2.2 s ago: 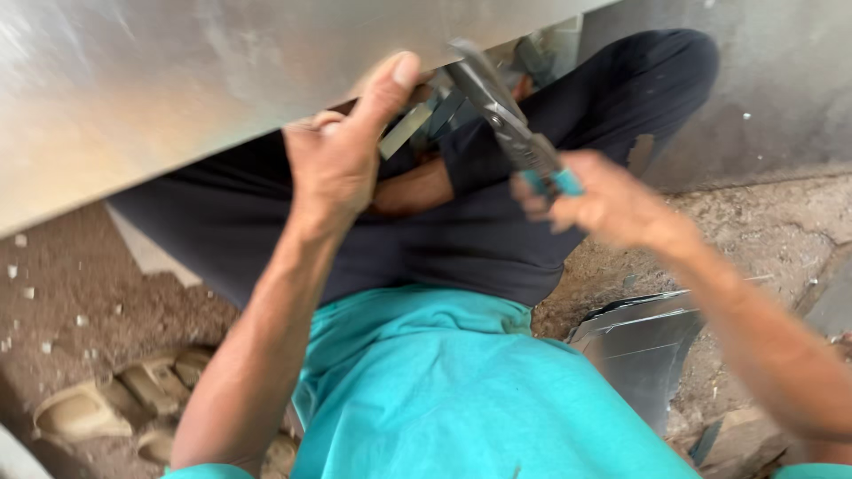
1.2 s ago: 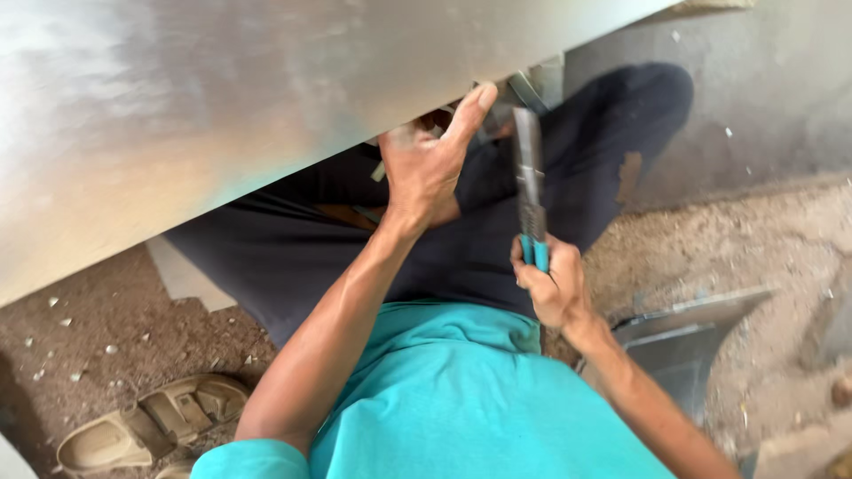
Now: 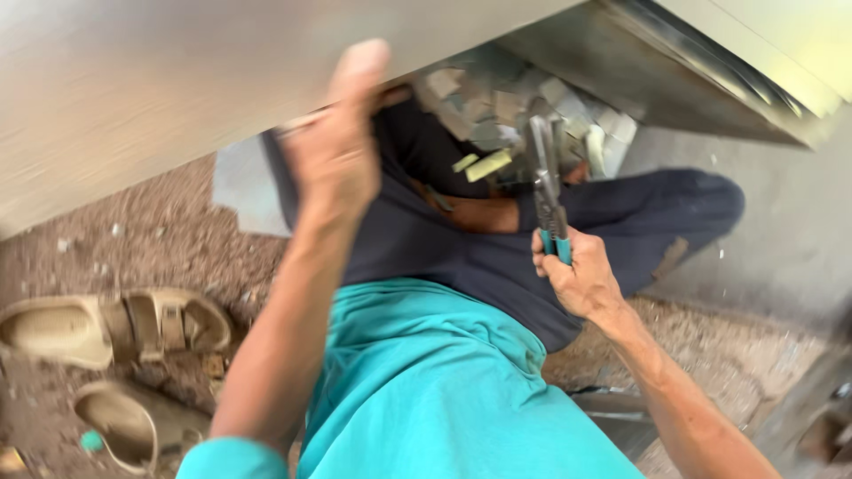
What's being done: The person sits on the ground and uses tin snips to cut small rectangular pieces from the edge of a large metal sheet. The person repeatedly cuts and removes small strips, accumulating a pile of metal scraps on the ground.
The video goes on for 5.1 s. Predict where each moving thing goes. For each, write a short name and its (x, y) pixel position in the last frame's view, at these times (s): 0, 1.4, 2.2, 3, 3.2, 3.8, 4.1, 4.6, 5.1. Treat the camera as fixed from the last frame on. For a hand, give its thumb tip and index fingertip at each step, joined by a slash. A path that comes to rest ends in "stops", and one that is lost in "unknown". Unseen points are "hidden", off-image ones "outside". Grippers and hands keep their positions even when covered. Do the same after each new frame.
tin snips with teal handles: (549, 200) (503, 169) (557, 284) (506, 203) (537, 232) stops
large metal sheet: (200, 73) (300, 96) (275, 88) (238, 64) (290, 57) (460, 63) (454, 66) (433, 44) (445, 40)
small notched metal marking gauge: (671, 257) (671, 257) (671, 257) (671, 257) (671, 257) (673, 256) (640, 150) (658, 137) (676, 124)
left hand: (363, 71)/(352, 51) (491, 101)/(496, 88) (501, 90)/(484, 85) (203, 154)/(190, 140) (268, 152)/(259, 168) (551, 156)/(540, 185) (569, 158)/(561, 182) (560, 148)/(550, 183) (567, 153)/(562, 181)
right hand: (546, 259)/(534, 249) (490, 257)/(480, 239) (577, 324)/(588, 320) (432, 199)/(435, 185) (533, 171)/(546, 157) (657, 247)/(681, 242) (635, 175)/(654, 168) (692, 136)/(688, 116) (673, 152)/(690, 117)

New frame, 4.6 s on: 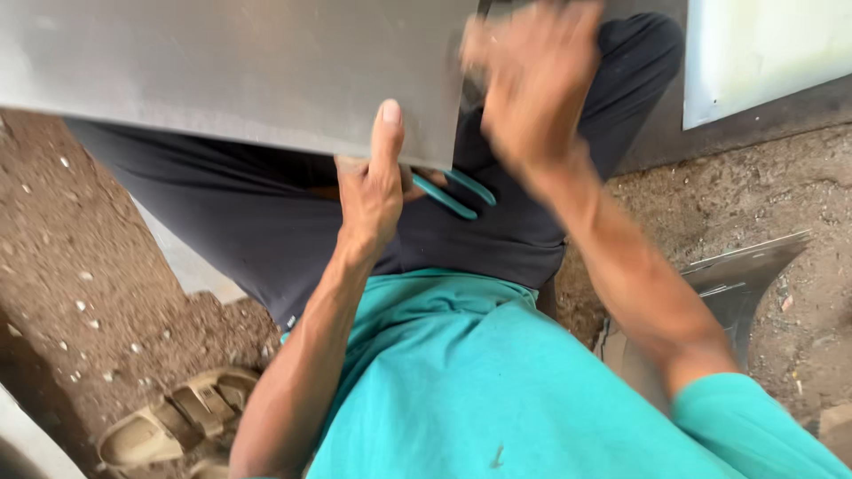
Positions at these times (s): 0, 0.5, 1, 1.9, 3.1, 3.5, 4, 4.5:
tin snips with teal handles: (446, 188) (446, 188) (446, 188) (446, 188) (546, 173) (543, 155) (525, 209) (371, 177)
large metal sheet: (240, 67) (236, 59) (246, 69) (230, 50) (394, 19) (419, 32) (370, 44) (273, 57)
small notched metal marking gauge: (492, 29) (502, 3) (484, 20) hidden hidden hidden (527, 191) (527, 191)
left hand: (393, 101)/(419, 135) (390, 107)/(418, 131) (391, 112)/(420, 133) (386, 119)/(402, 151) (526, 62)/(516, 71) (524, 74)/(512, 80) (477, 81)/(463, 73) (272, 174)/(273, 166)
right hand: (469, 26)/(451, 8) (511, 36)/outside (490, 31)/(496, 19) (517, 184)/(503, 175) (539, 253)/(511, 219) (534, 234)/(513, 213) (545, 260)/(527, 253) (450, 223)/(421, 200)

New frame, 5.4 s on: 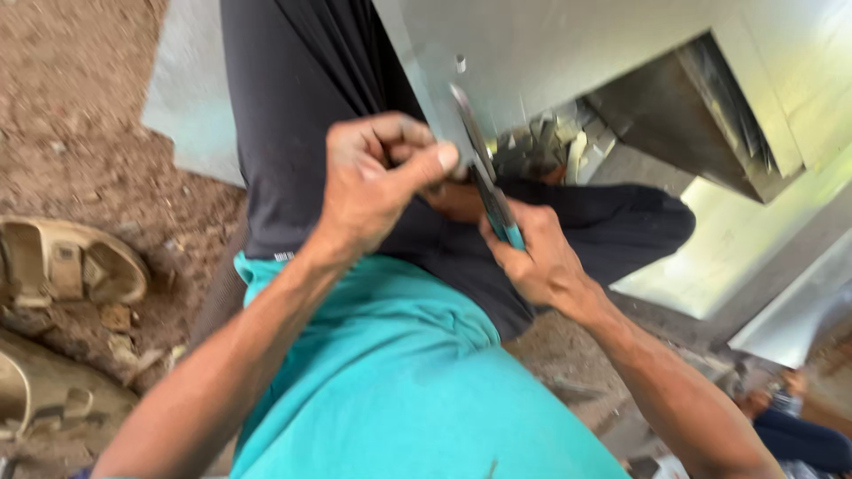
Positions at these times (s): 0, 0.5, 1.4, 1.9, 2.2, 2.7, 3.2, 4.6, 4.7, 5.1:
tin snips with teal handles: (485, 180) (481, 162) (524, 167) (499, 112) (497, 127) (540, 281) (531, 267) (511, 271) (489, 300) (513, 324)
large metal sheet: (559, 53) (543, 52) outside outside (426, 29) (594, 141) (613, 164) (488, 100) (488, 89) (477, 51)
left hand: (449, 151)/(445, 154) (463, 169)/(451, 174) (367, 80)/(378, 63) (353, 91)/(362, 48) (313, 12)/(320, 57) (602, 227)/(593, 227) (586, 224)/(579, 226) (553, 170)/(526, 154) (539, 163)/(516, 153) (513, 158)/(499, 128)
right hand: (499, 243)/(489, 231) (492, 223)/(491, 215) (558, 228)/(529, 193) (554, 166)/(536, 160) (550, 194)/(532, 181) (491, 333)/(489, 282) (489, 305)/(484, 288) (516, 323)/(512, 312) (505, 348)/(504, 338) (521, 293)/(546, 253)

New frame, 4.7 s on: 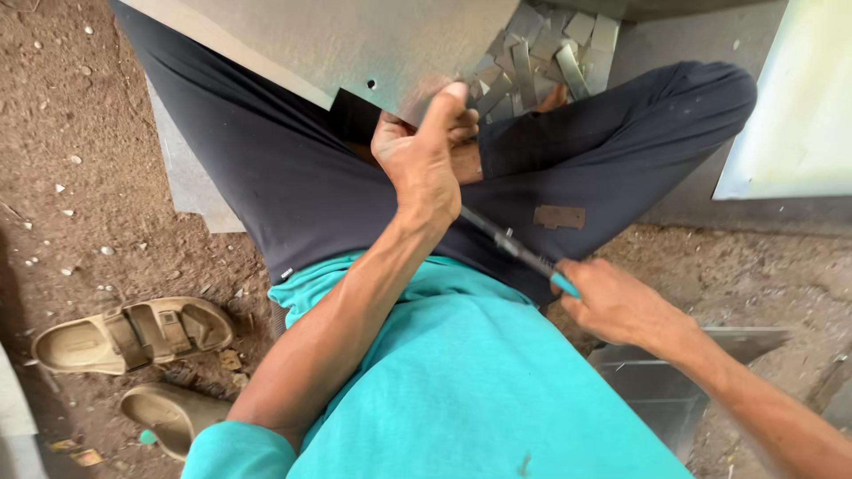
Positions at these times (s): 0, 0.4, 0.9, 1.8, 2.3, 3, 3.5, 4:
tin snips with teal handles: (519, 253) (517, 266) (492, 253) (507, 257) stops
large metal sheet: (346, 40) (314, 12) outside outside outside outside outside outside
large metal sheet: (801, 113) (801, 113) (801, 113) (801, 113) (801, 113) (801, 113) (801, 113) (845, 140)
left hand: (457, 84)/(439, 87) (450, 95)/(428, 73) outside outside (489, 86)/(482, 62) outside outside (605, 190)/(626, 165)
right hand: (562, 299)/(562, 290) (513, 229)/(524, 175) (481, 238)/(474, 230) (705, 167)/(711, 143) (724, 253)/(728, 229) outside outside (776, 184)/(760, 212)

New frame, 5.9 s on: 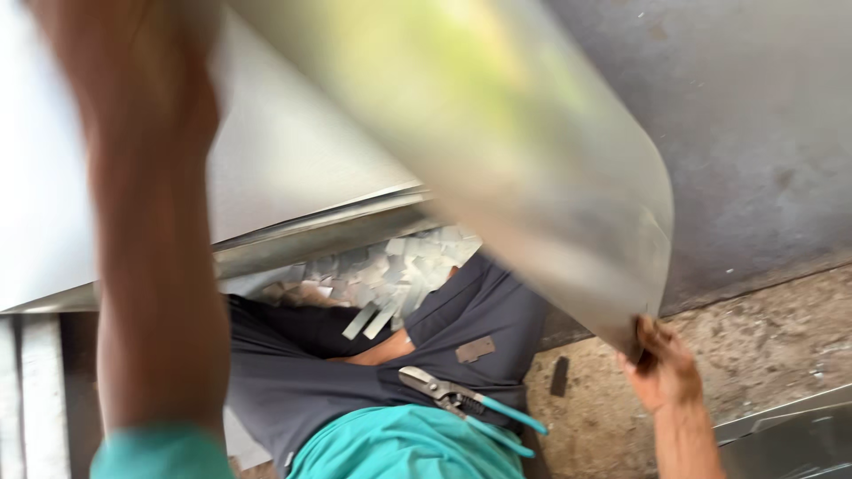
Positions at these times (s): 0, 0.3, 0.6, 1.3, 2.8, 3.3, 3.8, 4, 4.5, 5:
tin snips with teal handles: (459, 400) (459, 400) (459, 400) (459, 400) (459, 400) (459, 400) (459, 400) (459, 400) (464, 423) (544, 425)
large metal sheet: (493, 146) (309, 181) (302, 199) (373, 222) (375, 226) (369, 228) (359, 235) (365, 231) (338, 268) (338, 277)
small notched metal marking gauge: (475, 349) (475, 349) (475, 349) (470, 366) (470, 279) (540, 269) (439, 288) (529, 273) (521, 315) (521, 315)
left hand: outside (168, 277)/(160, 298) (132, 287)/(146, 291) (431, 268)/(481, 231) (415, 322)/(468, 245) (412, 310)/(467, 247) (422, 303)/(465, 248) (412, 315)/(465, 247) (437, 271)/(457, 278) (417, 291)/(434, 298)
right hand: (654, 326)/(636, 333) (576, 285)/(576, 289) (560, 218)/(561, 224) (472, 373)/(471, 358) (472, 280)/(479, 271) (524, 270)/(525, 268) (431, 283)/(440, 272) (520, 273)/(527, 266) (512, 476)/(510, 421) (565, 447)/(558, 435)

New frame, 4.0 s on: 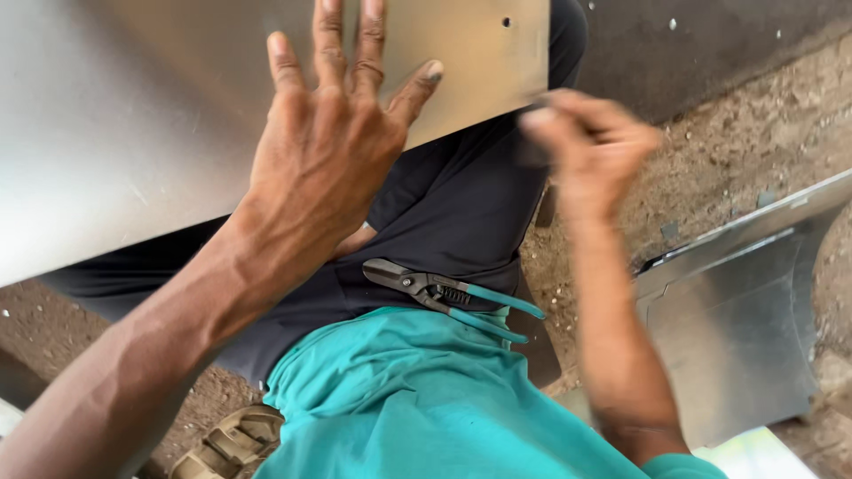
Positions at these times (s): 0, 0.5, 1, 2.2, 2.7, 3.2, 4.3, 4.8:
tin snips with teal handles: (439, 290) (443, 294) (529, 284) (390, 190) (439, 222) (427, 214) (444, 153) (514, 217)
large metal sheet: (213, 106) (240, 148) (293, 125) (200, 268) (202, 171) (242, 168) (171, 128) (136, 136)
small notched metal marking gauge: (539, 104) (513, 156) stops
left hand: (360, 189)/(429, 65) (390, 133)/(421, 127) (364, 183)/(392, 178) (240, 294)/(248, 267) (313, 164)/(344, 153) (337, 156)/(361, 154) (369, 188)/(373, 189) (410, 76)/(417, 58)
right hand: (527, 109)/(537, 92) (504, 334)/(499, 280) (556, 292)/(548, 279) (481, 192)/(480, 188) (452, 300)/(425, 261) (428, 288)/(412, 264) (483, 215)/(491, 198) (511, 274)/(505, 271)

